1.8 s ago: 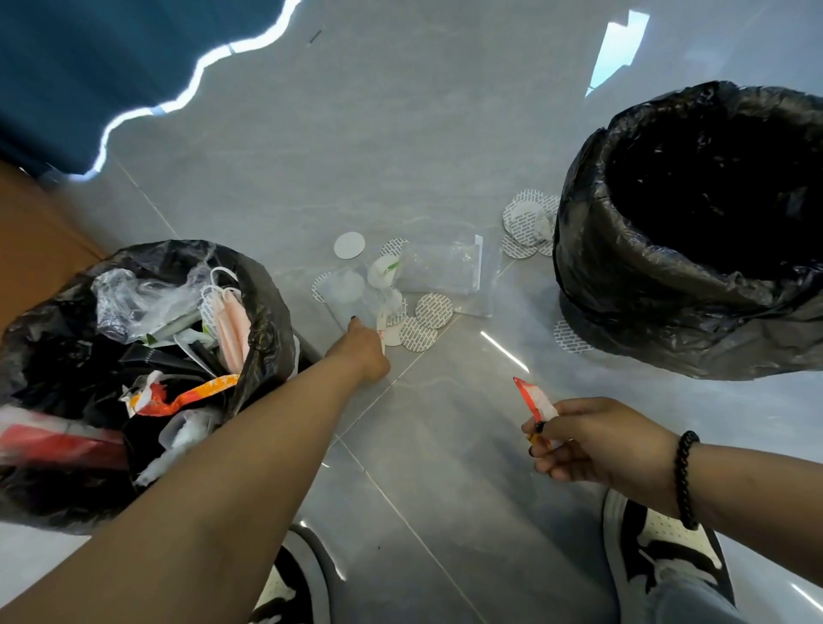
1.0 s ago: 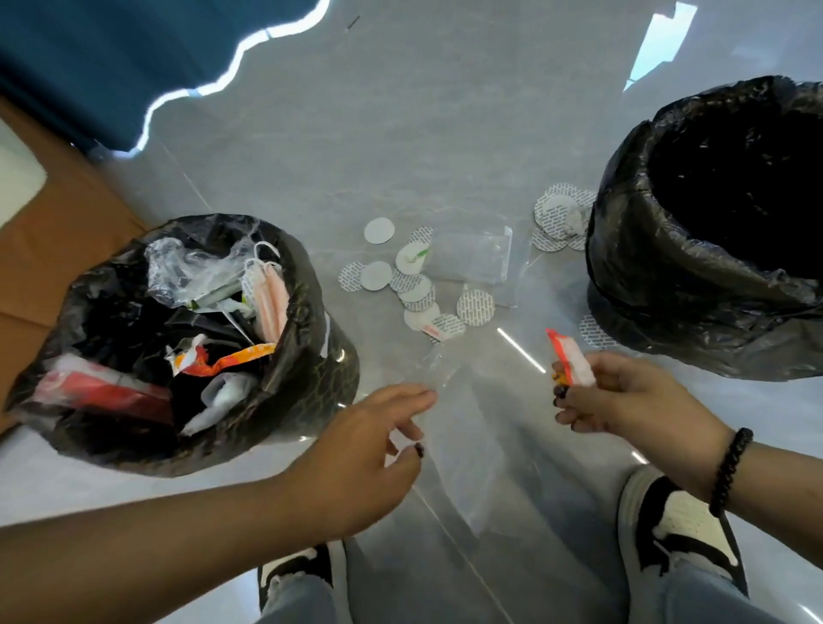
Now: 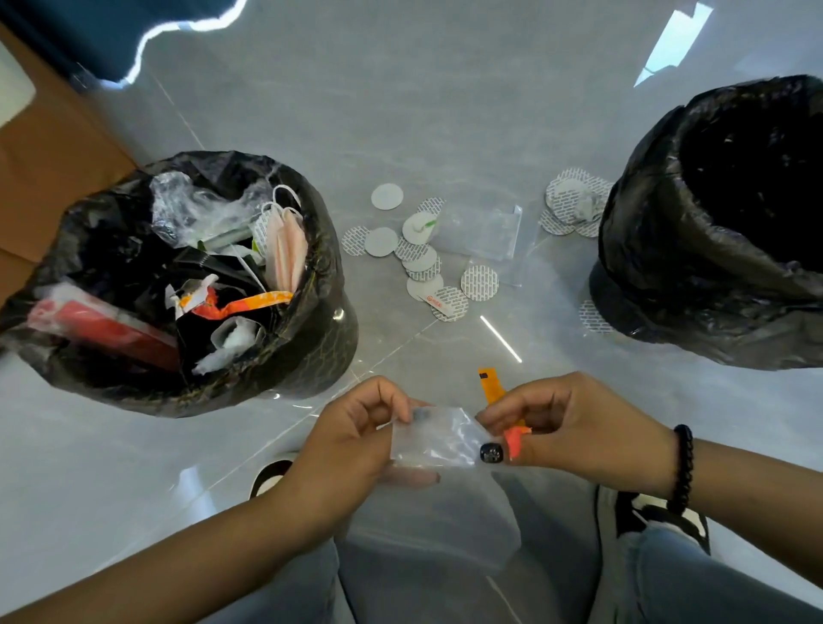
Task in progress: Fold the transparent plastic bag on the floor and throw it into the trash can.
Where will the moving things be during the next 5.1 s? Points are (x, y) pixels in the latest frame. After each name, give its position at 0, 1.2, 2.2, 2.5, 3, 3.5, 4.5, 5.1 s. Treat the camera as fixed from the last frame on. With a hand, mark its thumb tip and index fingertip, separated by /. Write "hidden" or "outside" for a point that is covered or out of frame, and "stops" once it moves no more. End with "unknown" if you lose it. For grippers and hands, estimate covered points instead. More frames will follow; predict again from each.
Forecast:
transparent plastic bag: (437, 482) (456, 487) (464, 485) (460, 502) (465, 511) (472, 480) (428, 478) (339, 298)
orange and red wrapper: (503, 412) (527, 411) (566, 420) (557, 419) (550, 425) (553, 427) (478, 446) (364, 318)
left hand: (423, 436)/(408, 432) (420, 429)/(437, 431) (418, 441)/(427, 392) (420, 437)/(434, 429) (442, 464)/(442, 440) (455, 479)/(461, 466) (467, 468)/(464, 433) (347, 358)/(324, 311)
right hand: (490, 459)/(472, 426) (517, 424)/(493, 420) (522, 445)/(505, 428) (519, 453)/(501, 436) (509, 459)/(492, 432) (518, 465)/(493, 439) (454, 357)/(471, 341) (514, 376)/(514, 319)

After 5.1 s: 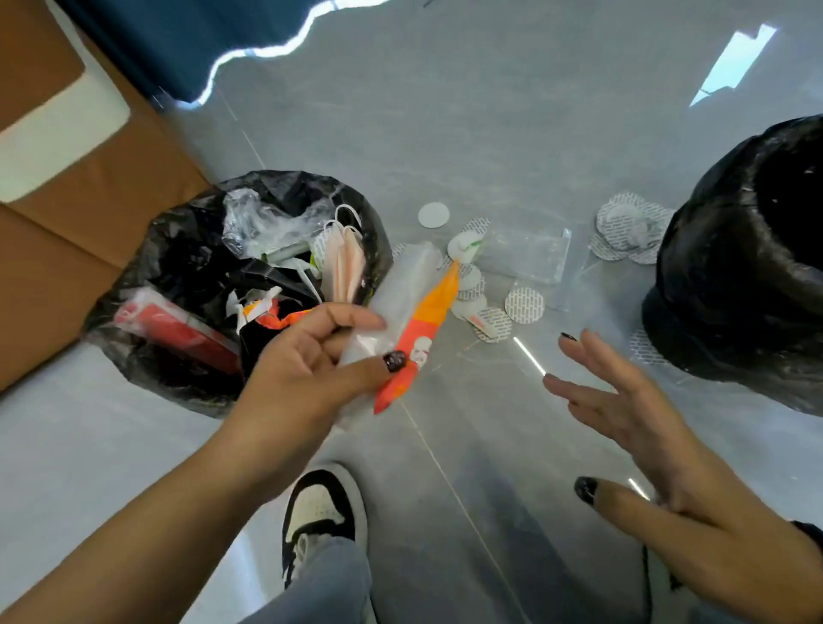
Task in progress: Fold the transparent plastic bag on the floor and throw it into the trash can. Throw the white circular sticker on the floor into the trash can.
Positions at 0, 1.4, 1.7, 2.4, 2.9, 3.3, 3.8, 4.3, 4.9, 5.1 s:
transparent plastic bag: (392, 315) (194, 294) (200, 283) stops
orange and red wrapper: (419, 337) hidden (238, 249) stops
white round stickers: (425, 258) (425, 258) (425, 258) (425, 258) (425, 258) (446, 252) (490, 288) stops
loose pile of round stickers: (485, 311) (485, 311) (485, 311) (501, 313) (529, 349) (529, 349) (529, 349) (536, 343) (576, 354) (576, 354)
plain white round sticker: (433, 215) (433, 215) (433, 215) (433, 215) (433, 215) (433, 215) (433, 215) (446, 220) (485, 307) (485, 319)
left hand: (408, 378)/(386, 330) (303, 255)/(319, 241) (467, 362)/(474, 348) (513, 308)/(492, 261) (482, 286)/(474, 272) (453, 274)/(427, 249) (467, 242)/(440, 221) (474, 253)/(456, 232) (482, 357)/(458, 325) (498, 345)/(456, 313)
right hand: (568, 406)/(567, 347) (585, 499)/(532, 460) (572, 470)/(542, 426) (619, 408)/(594, 362) (655, 298)/(689, 279) (614, 258)/(643, 227) (611, 244)/(632, 215) (550, 267)/(568, 230) (615, 355)/(645, 309) (629, 345)/(678, 320)

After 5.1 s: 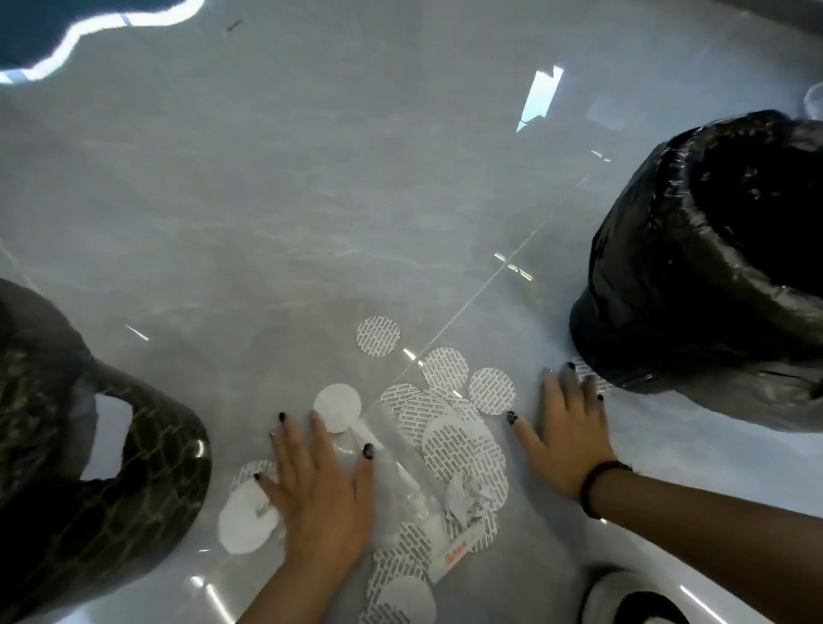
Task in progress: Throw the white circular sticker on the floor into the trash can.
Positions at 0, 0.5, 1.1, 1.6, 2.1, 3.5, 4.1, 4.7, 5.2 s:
bunch of printed round stickers: hidden hidden (410, 398) (399, 520) outside outside stops
bunch of printed round stickers: hidden hidden (432, 442) (449, 450) (450, 518) (365, 596) outside outside outside
loose pile of round stickers: (444, 495) (444, 495) (437, 534) outside stops
left hand: (365, 445)/(305, 411) (407, 384)/(389, 339) (414, 405)/(397, 355) (374, 489)/(365, 488) outside outside outside outside outside
right hand: (512, 410)/(553, 365) (510, 437)/(536, 372) (416, 459)/(433, 398) (425, 434)/(433, 424) (473, 563)/(450, 548) outside outside outside outside

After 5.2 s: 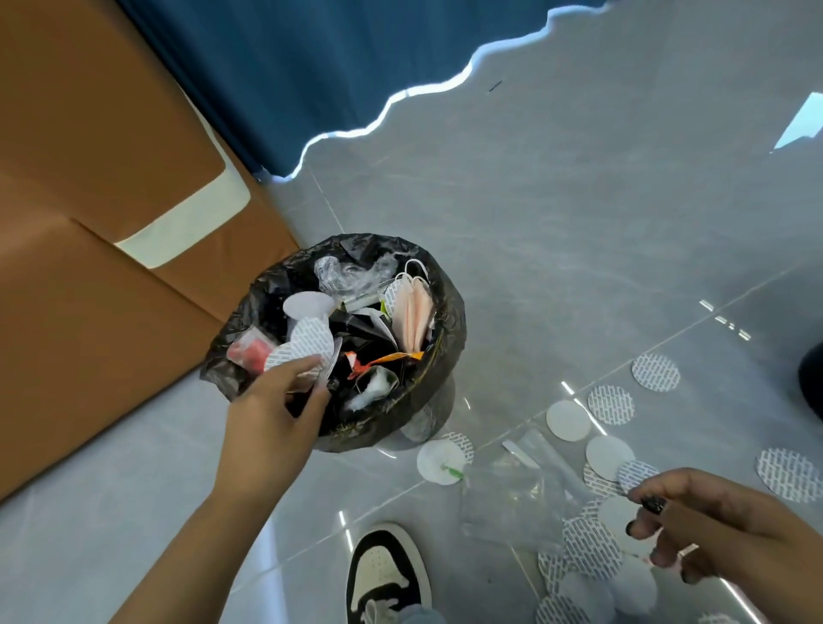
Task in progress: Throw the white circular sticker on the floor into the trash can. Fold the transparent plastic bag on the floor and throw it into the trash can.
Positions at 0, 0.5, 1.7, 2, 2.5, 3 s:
transparent zip bag: (517, 499) (517, 499) (517, 504) (534, 535) (614, 571) (609, 593)
bunch of printed round stickers: (304, 345) (285, 347) (295, 356) stops
left hand: (321, 387)/(322, 356) (352, 376)/(343, 353) (514, 505)/(527, 491) (521, 517)/(529, 509) (584, 540)/(581, 512) (537, 548)/(572, 545)
right hand: (657, 526)/(634, 531) (657, 535)/(653, 535) (600, 513)/(583, 479) (617, 526)/(601, 474) (634, 543)/(616, 537) (659, 592)/(622, 565)

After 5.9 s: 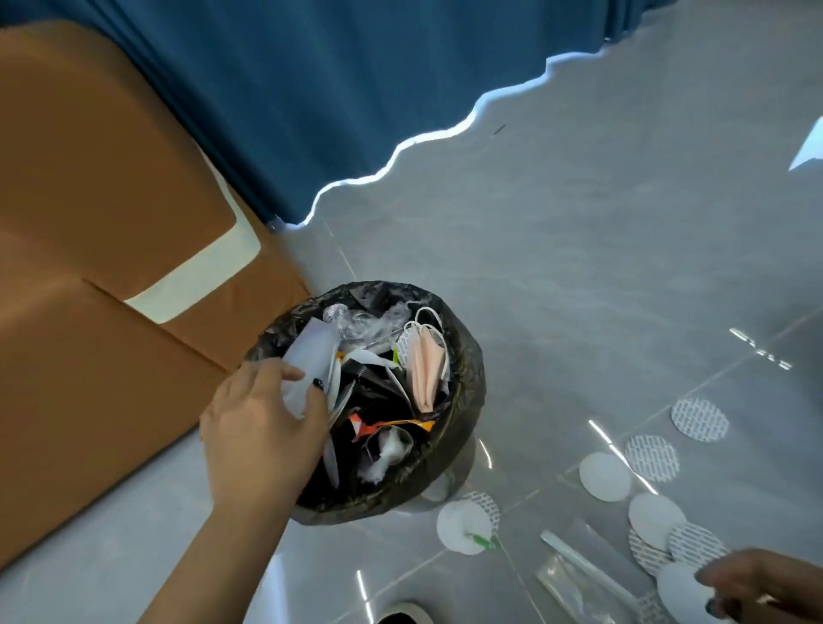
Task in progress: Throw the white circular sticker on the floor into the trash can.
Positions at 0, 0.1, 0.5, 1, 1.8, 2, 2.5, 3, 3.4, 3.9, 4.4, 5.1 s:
white round stickers: (464, 526) (464, 526) (464, 526) (479, 512) (506, 540) (513, 539) (527, 538) (589, 536) (590, 538) (623, 479) (748, 378) hidden
small stack of printed round stickers: hidden hidden hidden (709, 579) (728, 572) (729, 562) (714, 551) (664, 530) (672, 534) (720, 461) outside hidden

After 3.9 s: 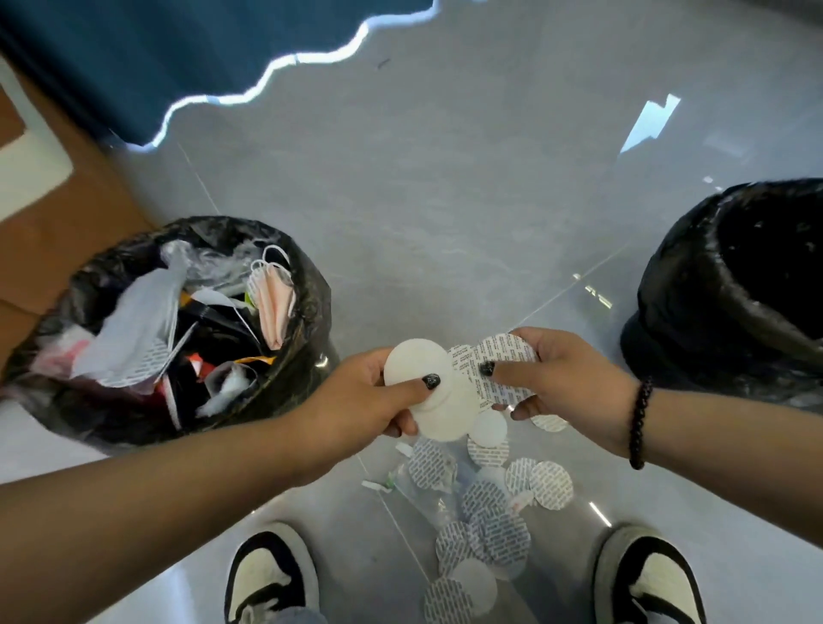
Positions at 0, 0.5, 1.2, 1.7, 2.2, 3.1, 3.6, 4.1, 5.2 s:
small clear bag with white strip: (424, 489) (424, 489) (424, 489) (424, 489) (424, 489) (424, 489) (424, 489) (424, 489) (442, 489)
white round stickers: (431, 389) (449, 290) hidden (128, 149) (306, 291) (360, 366) (95, 296) (156, 296) (156, 296)
small stack of printed round stickers: (499, 368) (569, 251) outside (681, 155) (596, 170) (473, 313) (128, 295) (208, 289) (208, 289)
left hand: (433, 381)/(436, 363) (456, 268)/(456, 264) unknown
right hand: (482, 373)/(480, 370) (543, 267)/(556, 236) unknown

